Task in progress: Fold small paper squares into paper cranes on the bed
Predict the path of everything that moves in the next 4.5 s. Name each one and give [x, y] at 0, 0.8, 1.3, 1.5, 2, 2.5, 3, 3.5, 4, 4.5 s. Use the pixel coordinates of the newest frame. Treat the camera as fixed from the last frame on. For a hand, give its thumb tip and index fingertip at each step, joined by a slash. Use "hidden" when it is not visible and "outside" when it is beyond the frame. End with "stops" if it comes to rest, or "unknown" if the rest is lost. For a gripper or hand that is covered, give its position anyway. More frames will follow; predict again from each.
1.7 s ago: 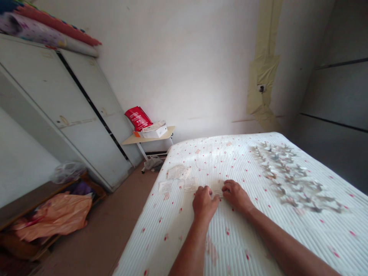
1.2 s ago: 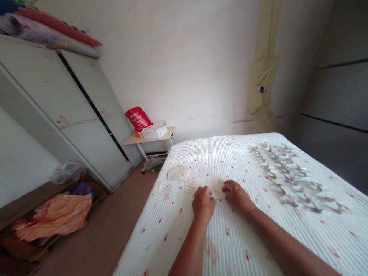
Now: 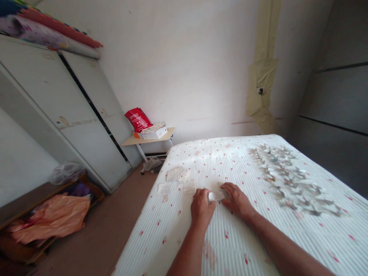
left hand: [211, 202]/[209, 193] [209, 202]/[212, 200] [208, 201]/[211, 198] [208, 201]/[211, 199] [208, 201]/[212, 198] [208, 200]/[212, 196] [211, 200]/[212, 197] [213, 196]/[210, 197] [214, 198]/[210, 189] [214, 199]/[209, 185]
right hand: [226, 198]/[220, 187] [227, 200]/[219, 188] [222, 200]/[213, 189] [222, 199]/[215, 192] [222, 197]/[218, 194] [222, 197]/[220, 198] [222, 195]/[222, 197] [221, 194]/[224, 197] [219, 199]/[218, 184] [219, 198]/[218, 184]

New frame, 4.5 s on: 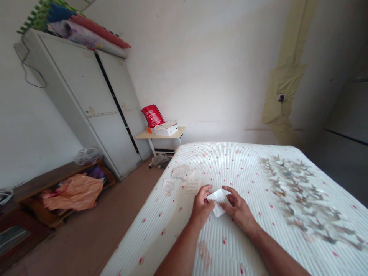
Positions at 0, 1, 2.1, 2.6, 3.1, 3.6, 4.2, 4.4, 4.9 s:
left hand: [216, 203]/[212, 188] [210, 198]/[208, 192] [216, 203]/[218, 201] [213, 201]/[215, 200] [211, 200]/[214, 199] [211, 205]/[217, 206] [213, 205]/[222, 202] [214, 204]/[220, 202] [216, 206]/[219, 205]
right hand: [221, 202]/[222, 188] [224, 199]/[223, 192] [225, 203]/[222, 205] [226, 201]/[223, 203] [226, 202]/[223, 203] [224, 207]/[222, 203] [227, 198]/[226, 199] stops

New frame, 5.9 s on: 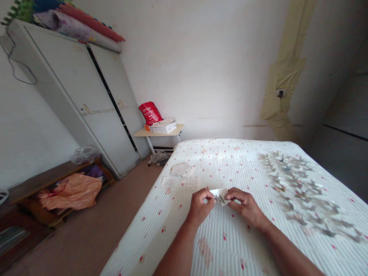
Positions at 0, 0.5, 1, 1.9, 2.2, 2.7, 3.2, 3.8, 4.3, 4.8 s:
left hand: [213, 201]/[214, 204] [214, 200]/[211, 202] [217, 202]/[216, 203] [217, 198]/[215, 190] [218, 200]/[216, 196] [217, 198]/[216, 198] [217, 199]/[214, 188] [213, 197]/[212, 197] [217, 202]/[218, 201] [218, 201]/[215, 193]
right hand: [228, 201]/[226, 202] [228, 199]/[229, 202] [227, 200]/[229, 202] [224, 199]/[229, 194] [225, 201]/[229, 202] [227, 198]/[227, 190] [227, 197]/[228, 201] [228, 198]/[229, 200] [226, 202]/[223, 203] [222, 200]/[225, 199]

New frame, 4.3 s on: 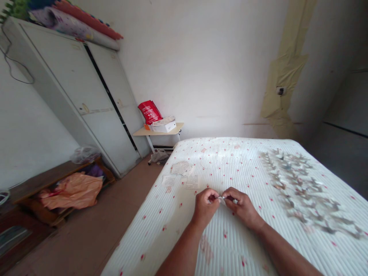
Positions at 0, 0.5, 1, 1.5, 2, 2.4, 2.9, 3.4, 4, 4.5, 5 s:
left hand: [217, 200]/[219, 200] [218, 199]/[216, 192] [218, 199]/[218, 194] [220, 197]/[219, 192] [221, 201]/[220, 193] [221, 202]/[220, 200] [225, 206]/[224, 201] [223, 204]/[224, 201] stops

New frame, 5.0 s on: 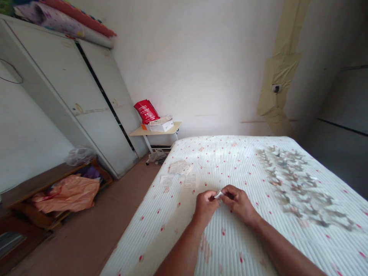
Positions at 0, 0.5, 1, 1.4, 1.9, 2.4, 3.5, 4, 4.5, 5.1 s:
small printed white paper square: [219, 195] [218, 197] [217, 195] [217, 195] [219, 198] [221, 198] [222, 196] [223, 200] [224, 201] [218, 194]
left hand: [218, 201]/[220, 201] [218, 201]/[222, 200] [220, 201]/[217, 203] [220, 200]/[216, 195] [223, 203]/[217, 192] [220, 201]/[218, 206] [220, 203]/[217, 207] [220, 199]/[218, 204] [219, 197]/[218, 204] [213, 193]/[214, 197]
right hand: [221, 196]/[222, 199] [220, 196]/[222, 201] [220, 196]/[222, 197] [220, 197]/[224, 201] [219, 197]/[222, 202] [222, 194]/[224, 201] [222, 197]/[225, 203] [222, 199]/[229, 205] [223, 193]/[225, 202] [221, 195]/[221, 200]

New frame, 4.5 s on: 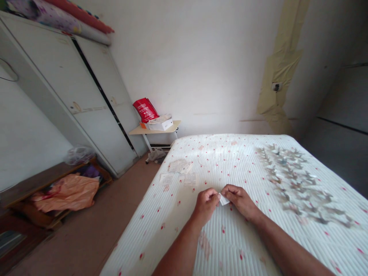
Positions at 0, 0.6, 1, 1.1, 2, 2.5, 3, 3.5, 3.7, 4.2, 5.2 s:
small printed white paper square: [224, 199] [218, 192] [221, 196] [221, 197] [219, 192] [220, 191] [222, 199] [222, 201] [222, 202] [224, 201] [221, 195]
left hand: [219, 195]/[218, 203] [213, 192]/[214, 195] [215, 195]/[217, 197] [215, 195]/[217, 197] [214, 191]/[214, 194] [217, 197]/[215, 201] [216, 200]/[217, 203] [217, 199]/[220, 201] [215, 200]/[219, 202] [215, 199]/[219, 202] [218, 195]/[218, 199]
right hand: [223, 192]/[225, 200] [221, 193]/[221, 198] [223, 192]/[224, 197] [224, 193]/[224, 197] [225, 191]/[224, 192] [220, 196]/[225, 201] [223, 194]/[224, 198] [223, 196]/[224, 200] [223, 197]/[224, 201] [225, 195]/[227, 200] [225, 191]/[227, 195]

